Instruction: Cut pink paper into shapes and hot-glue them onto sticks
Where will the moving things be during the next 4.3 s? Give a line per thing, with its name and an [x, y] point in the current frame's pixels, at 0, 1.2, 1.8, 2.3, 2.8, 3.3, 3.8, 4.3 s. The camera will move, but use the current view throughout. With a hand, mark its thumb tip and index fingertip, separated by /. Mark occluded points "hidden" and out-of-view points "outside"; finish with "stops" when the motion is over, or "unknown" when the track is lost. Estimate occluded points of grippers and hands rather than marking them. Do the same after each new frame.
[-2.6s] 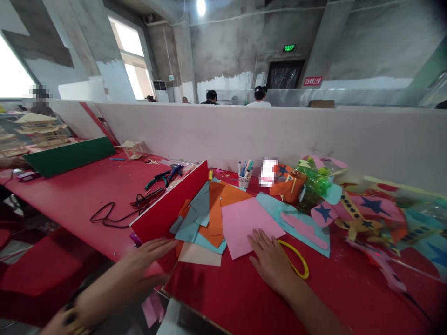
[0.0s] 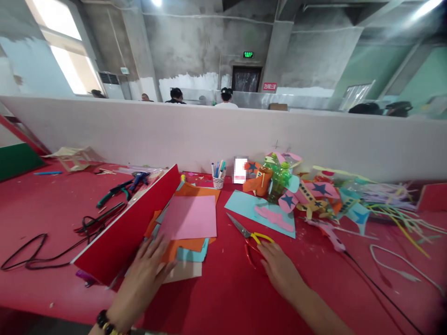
scissors with yellow and red handles: [250, 237] [341, 274] [346, 279] stops
pink paper cutouts: [275, 218] [275, 218] [268, 238] [280, 227] [283, 225] [280, 225] [277, 224] [275, 228]
light blue paper cutouts: [249, 206] [249, 206] [249, 206] [261, 229] [256, 222] [252, 219] [254, 225] [254, 225]
left hand: [175, 261]/[173, 237] [239, 235]/[238, 227] [238, 233]/[238, 228] [259, 234]/[248, 224] [252, 227]/[245, 231] [246, 225]/[242, 229] [210, 237]/[209, 220] [190, 233]/[196, 226]
right hand: [267, 258]/[256, 244] [357, 295]/[342, 269] [274, 251]/[277, 247] [280, 235]/[280, 232] [283, 232]/[281, 230] [281, 233]/[280, 229] [282, 233]/[283, 221] [285, 234]/[286, 222]

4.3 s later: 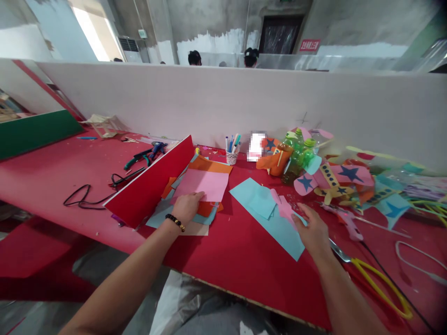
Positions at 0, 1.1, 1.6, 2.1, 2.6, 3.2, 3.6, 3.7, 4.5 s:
pink paper sheet: [203, 185] [256, 234] [256, 232] [254, 233] [253, 233] [253, 234] [253, 234] [255, 235] [256, 252]
left hand: [199, 200]/[206, 195] [221, 234]/[216, 240] [223, 232]/[220, 236] [223, 234]/[222, 232] [221, 234]/[224, 231] [222, 234]/[225, 235] [222, 233]/[226, 229] [223, 236]/[227, 227] [218, 256]/[231, 255]
right hand: [294, 214]/[298, 203] [284, 251]/[290, 260] [282, 247]/[286, 252] [283, 248]/[286, 252] [282, 249]/[284, 248] [284, 250]/[284, 240] [285, 250]/[285, 237] [289, 250]/[298, 230] [296, 284]/[285, 274]

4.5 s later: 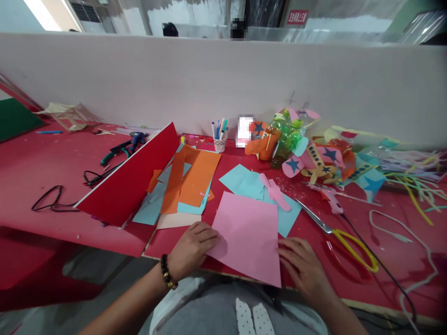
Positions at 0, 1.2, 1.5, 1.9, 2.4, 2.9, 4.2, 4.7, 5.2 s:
pink paper sheet: [247, 234] [248, 219] stops
left hand: [210, 243]/[224, 241] [217, 223]/[214, 224] [218, 221]/[214, 223] [219, 221]/[216, 221] [219, 221]/[217, 220] [219, 221]/[216, 221] [249, 259]/[259, 238] [249, 260]/[255, 240] [222, 247]/[236, 234]
right hand: [284, 258]/[275, 251] [273, 241]/[279, 251] [273, 243]/[280, 252] [274, 241]/[280, 252] [273, 239]/[280, 251] [272, 238]/[280, 251] [274, 240]/[279, 245] [246, 280]/[249, 238] [261, 282]/[262, 241]

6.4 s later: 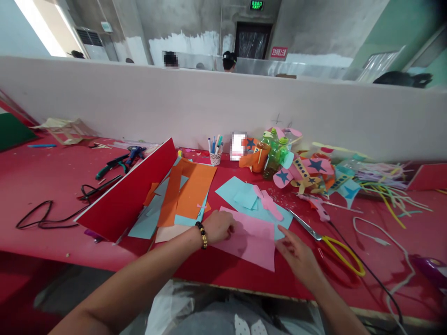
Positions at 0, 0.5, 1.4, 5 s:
pink paper sheet: [247, 238] [239, 207] [245, 194] [232, 190]
scissors with yellow and red handles: [323, 240] [323, 240] [323, 240] [267, 248]
left hand: [230, 236]/[232, 233] [226, 190]/[225, 193] [230, 195]/[219, 176] [225, 188]/[221, 174]
right hand: [279, 241]/[280, 226] [257, 209]/[262, 197] [261, 199]/[261, 192] [266, 263]/[259, 266]

